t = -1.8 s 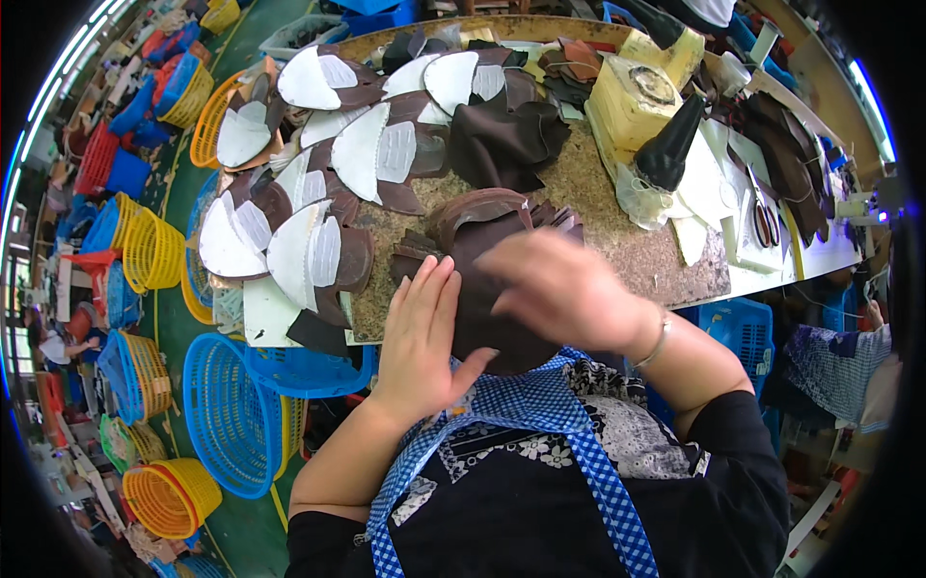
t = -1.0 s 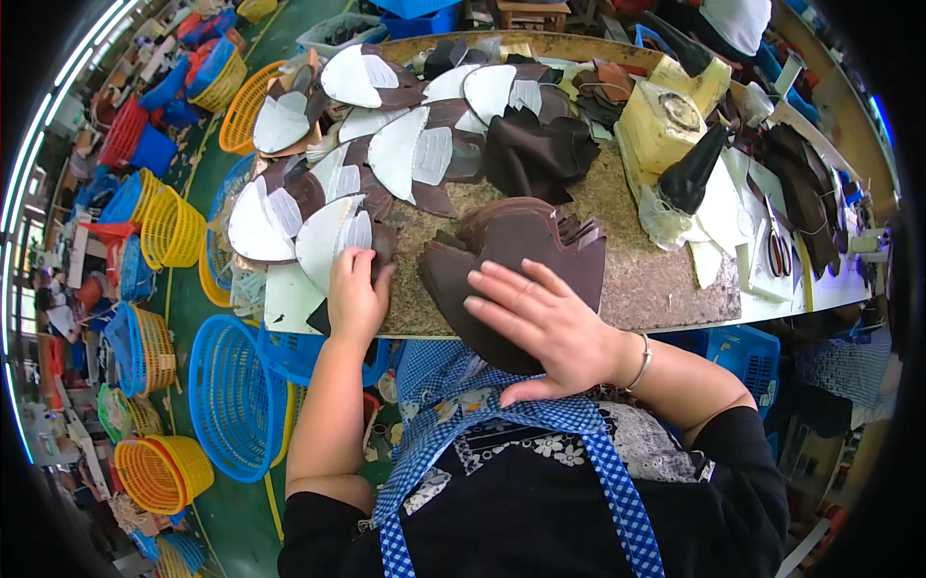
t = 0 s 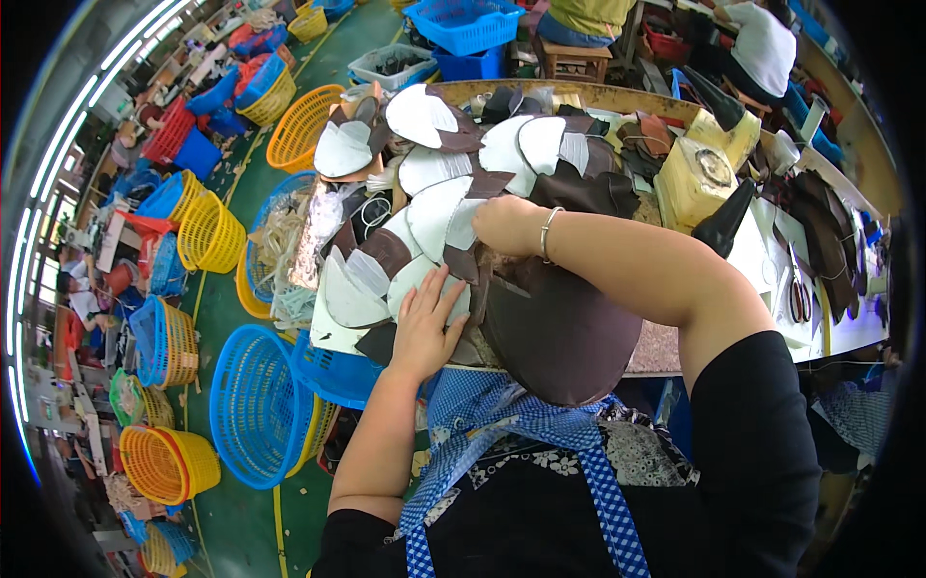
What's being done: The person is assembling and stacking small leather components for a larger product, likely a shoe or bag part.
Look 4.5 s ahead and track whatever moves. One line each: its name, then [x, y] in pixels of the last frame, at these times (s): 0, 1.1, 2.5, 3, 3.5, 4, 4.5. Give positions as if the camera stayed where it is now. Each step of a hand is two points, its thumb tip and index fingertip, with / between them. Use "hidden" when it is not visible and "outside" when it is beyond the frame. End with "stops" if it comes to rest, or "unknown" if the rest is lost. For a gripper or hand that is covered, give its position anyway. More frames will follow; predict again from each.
brown shoe upper with white toe reinforcement: [453, 217] [575, 332] [575, 269] stops
dark brown adhesive lining piece: [586, 192] [567, 197] [472, 275] [471, 280] [508, 272] [539, 244] [493, 301]
clear plastic backing film: hidden hidden hidden hidden [514, 259] [560, 210] [664, 371]
left hand: [461, 318]/[461, 284] [576, 402]/[590, 351] [537, 297]/[549, 284] [543, 302]/[550, 286] [567, 290]/[541, 258] [529, 255]/[533, 242] [439, 226]/[471, 234]
right hand: [499, 236]/[491, 223] [569, 225]/[573, 215] [566, 297]/[550, 265] [570, 302]/[560, 275] [583, 280]/[572, 282] [570, 252]/[575, 247] [685, 364]/[685, 366]

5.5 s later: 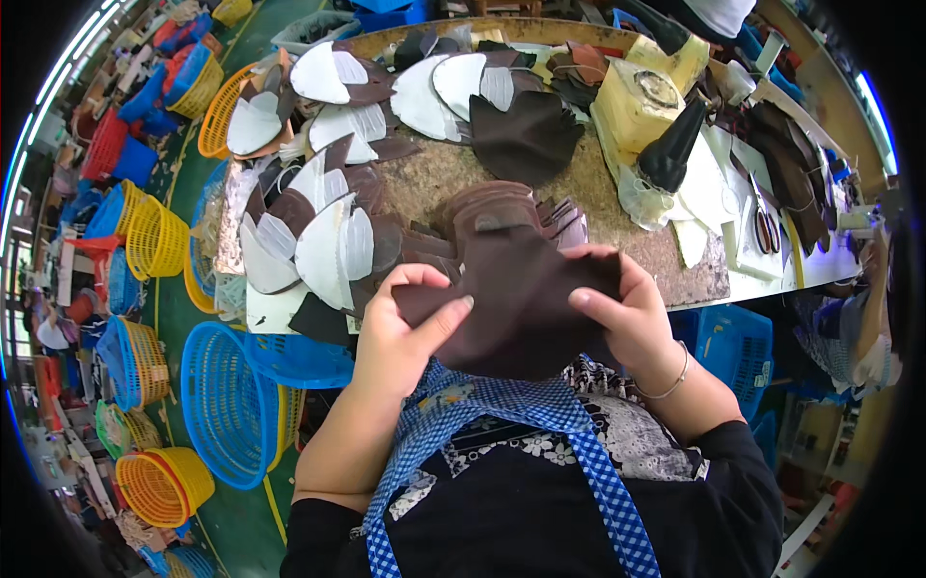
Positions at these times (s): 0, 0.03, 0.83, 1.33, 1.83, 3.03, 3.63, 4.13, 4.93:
brown shoe upper with white toe reinforcement: [342, 250] [342, 250] [342, 250] [342, 250] [342, 250] [290, 211] [350, 245] [323, 257] [323, 257]
brown shoe upper with white toe reinforcement: [326, 182] [326, 182] [326, 182] [326, 182] [326, 182] hidden [379, 110] [498, 282] [494, 302]
dark brown adhesive lining piece: [514, 303] [510, 310] [502, 291] [501, 294] [515, 286] [484, 275] [484, 275] hidden hidden
dark brown adhesive lining piece: [524, 137] [524, 137] [524, 137] [524, 137] [524, 137] [524, 137] [524, 137] [524, 137] [498, 146]
left hand: [464, 304]/[448, 280] [467, 313]/[444, 290] [442, 284]/[407, 254] [443, 287]/[404, 255] [511, 345]/[512, 285] [303, 207]/[302, 195] [378, 238]/[351, 210] [522, 363]/[527, 307] [510, 273]/[463, 192]
right hand: [581, 297]/[564, 240] [566, 308]/[570, 241] [548, 295]/[536, 253] [547, 299]/[536, 256] [558, 266]/[569, 184] [441, 350]/[412, 228] [431, 106]/[429, 110] [554, 287]/[570, 245] [532, 127]/[521, 129]

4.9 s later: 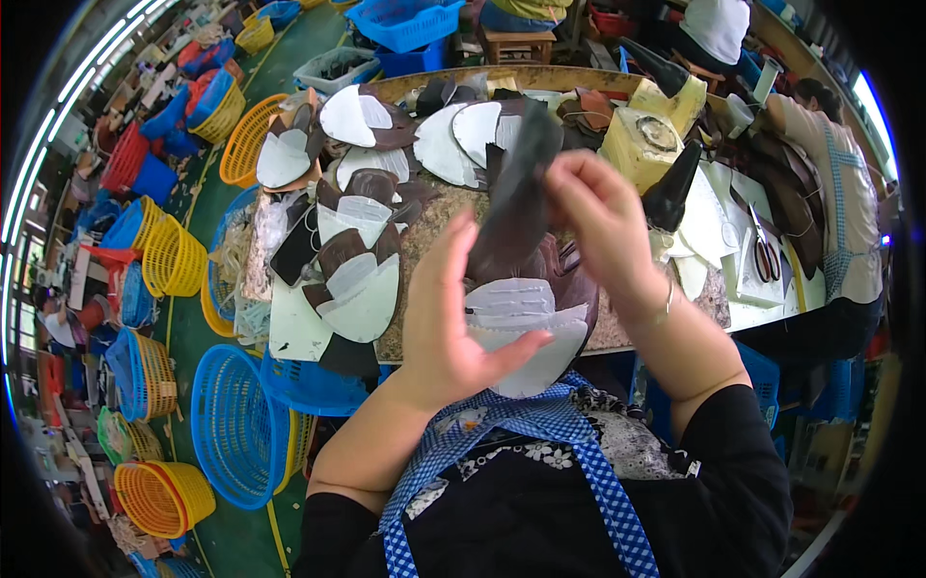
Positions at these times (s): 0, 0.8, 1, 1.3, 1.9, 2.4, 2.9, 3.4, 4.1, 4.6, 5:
dark brown adhesive lining piece: [518, 195] [448, 275] [438, 284] [435, 279] [444, 284] [465, 272] [451, 260] [427, 317] [551, 311] [548, 310] [527, 326]
clear plastic backing film: hidden hidden hidden hidden hidden [452, 253] [470, 221] [636, 386] hidden hidden hidden
left hand: [527, 307]/[489, 236] [478, 305]/[484, 286] [470, 299]/[479, 278] [475, 295]/[481, 282] [482, 300]/[486, 281] [501, 284]/[479, 299] [431, 225]/[434, 231] [386, 256]/[413, 251] [442, 282]/[464, 270] [493, 297]/[503, 285] [447, 324]/[435, 325]
right hand: [547, 178]/[538, 179] [499, 281]/[482, 259] [508, 287]/[482, 269] [507, 291]/[486, 265] [515, 294]/[497, 270] [511, 282]/[506, 279] [490, 284]/[496, 273] [656, 377]/[657, 374] [628, 259]/[557, 260] [610, 270]/[560, 264] [577, 351]/[596, 262]

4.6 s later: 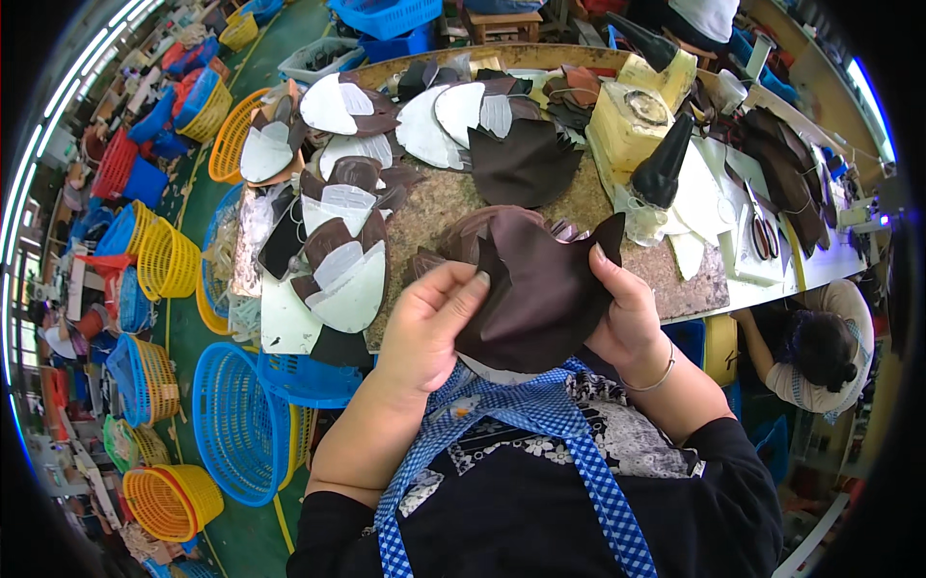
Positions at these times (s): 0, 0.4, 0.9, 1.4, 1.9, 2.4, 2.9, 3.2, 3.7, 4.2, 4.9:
brown shoe upper with white toe reinforcement: [343, 275] [343, 275] [343, 275] [343, 275] [343, 275] [343, 275] [343, 275] [343, 275] [315, 269] [496, 294] [491, 324]
dark brown adhesive lining piece: [535, 292] [515, 310] [505, 307] [502, 306] [504, 303] [515, 313] [525, 300] [516, 294] [508, 294] hidden hidden
dark brown adhesive lining piece: [524, 163] [524, 163] [524, 163] [524, 163] [524, 163] [524, 163] [524, 163] [524, 163] [511, 162] [523, 163] [507, 289]
left hand: [474, 281]/[484, 268] [429, 311]/[417, 312] [438, 295]/[416, 288] [446, 299]/[416, 276] [519, 407]/[547, 320] [493, 390]/[479, 274] [483, 383]/[481, 275] [499, 387]/[483, 277] [300, 292]/[295, 281] [557, 383]/[550, 331] [486, 313]/[480, 324]
right hand: [596, 248]/[544, 244] [565, 334]/[582, 240] [549, 310]/[535, 266] [544, 309]/[528, 251] [564, 278]/[582, 226] [485, 309]/[470, 240] [572, 418]/[541, 402] [557, 366]/[553, 264] [528, 182]/[529, 165] [523, 199]/[534, 189] [504, 284]/[510, 182]

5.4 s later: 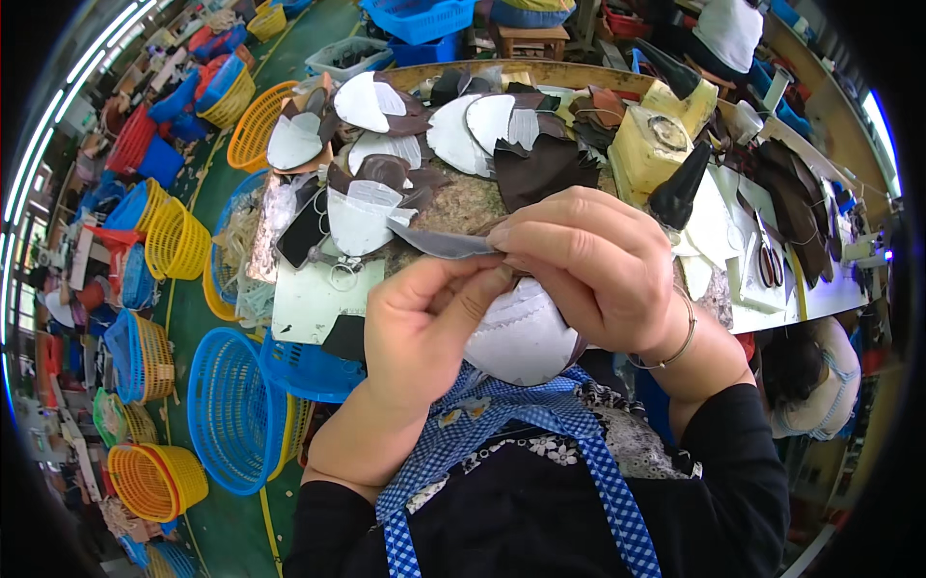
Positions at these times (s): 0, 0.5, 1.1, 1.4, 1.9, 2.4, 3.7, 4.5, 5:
dark brown adhesive lining piece: [460, 249] [437, 252] [461, 222] [475, 231] [385, 265] [555, 291] [513, 314] [525, 298] [536, 299]
clear plastic backing film: hidden hidden [457, 205] [481, 182] [624, 296] hidden hidden hidden hidden
left hand: [506, 288]/[511, 264] [486, 279]/[493, 250] [506, 257]/[491, 264] [445, 220]/[461, 209] [319, 198]/[336, 191] [603, 408]/[596, 349] [446, 310]/[423, 288] [527, 377]/[517, 303] [506, 371]/[477, 262]
right hand: [525, 248]/[513, 231] [524, 269]/[510, 235] [520, 231]/[515, 222] [489, 258]/[492, 245] [673, 277]/[670, 283] [629, 268]/[568, 257] [550, 309]/[537, 270] [519, 319]/[501, 278] [546, 410]/[507, 343]

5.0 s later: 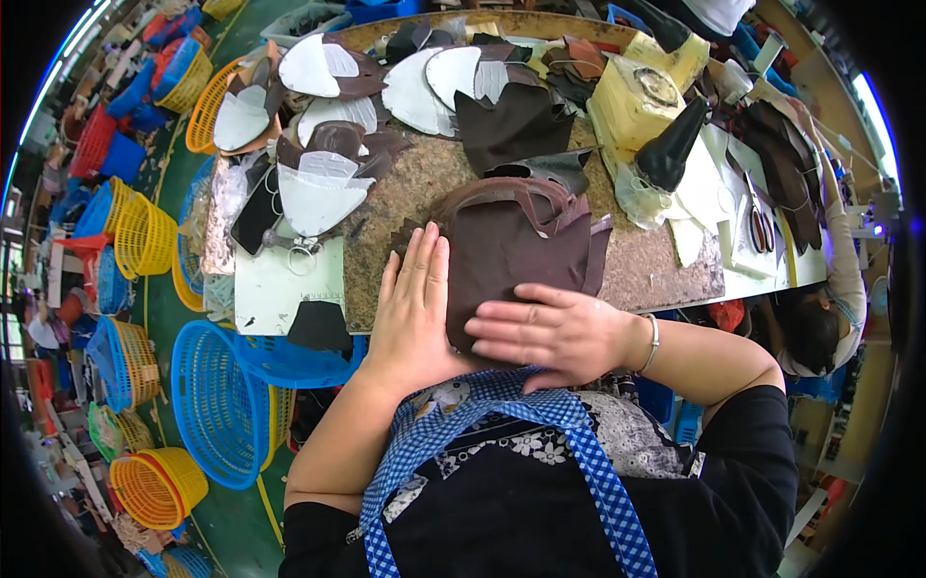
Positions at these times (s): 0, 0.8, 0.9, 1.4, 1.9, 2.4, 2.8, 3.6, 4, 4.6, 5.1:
brown shoe upper with white toe reinforcement: [324, 182] [326, 182] [325, 181] [454, 221] [521, 346] stops
dark brown adhesive lining piece: [514, 272] [479, 272] [479, 272] [479, 272] hidden hidden hidden hidden hidden hidden hidden
dark brown adhesive lining piece: [514, 127] [514, 127] [514, 127] [506, 138] [513, 249] [474, 195] [413, 260] [423, 234] [450, 221] [323, 306] [573, 255]
clear plastic backing film: hidden hidden hidden hidden hidden hidden hidden [428, 223] [480, 194] [624, 342] hidden
left hand: [484, 352]/[444, 235] [318, 238]/[309, 203] [316, 238]/[310, 206] [496, 334]/[497, 317] [443, 246]/[437, 218] [491, 339]/[488, 311] [468, 285]/[475, 262] [480, 272]/[451, 282] [466, 244]/[432, 212] [262, 208]/[281, 194] [569, 365]/[536, 309]
right hand: [531, 393]/[483, 325] [464, 324]/[454, 216] [464, 320]/[451, 213] [527, 156]/[533, 146] [551, 216]/[546, 160] [519, 193]/[512, 170] [496, 281]/[475, 254] [499, 264]/[498, 259] [500, 195]/[511, 193] [653, 329]/[655, 319] [649, 210]/[584, 194]

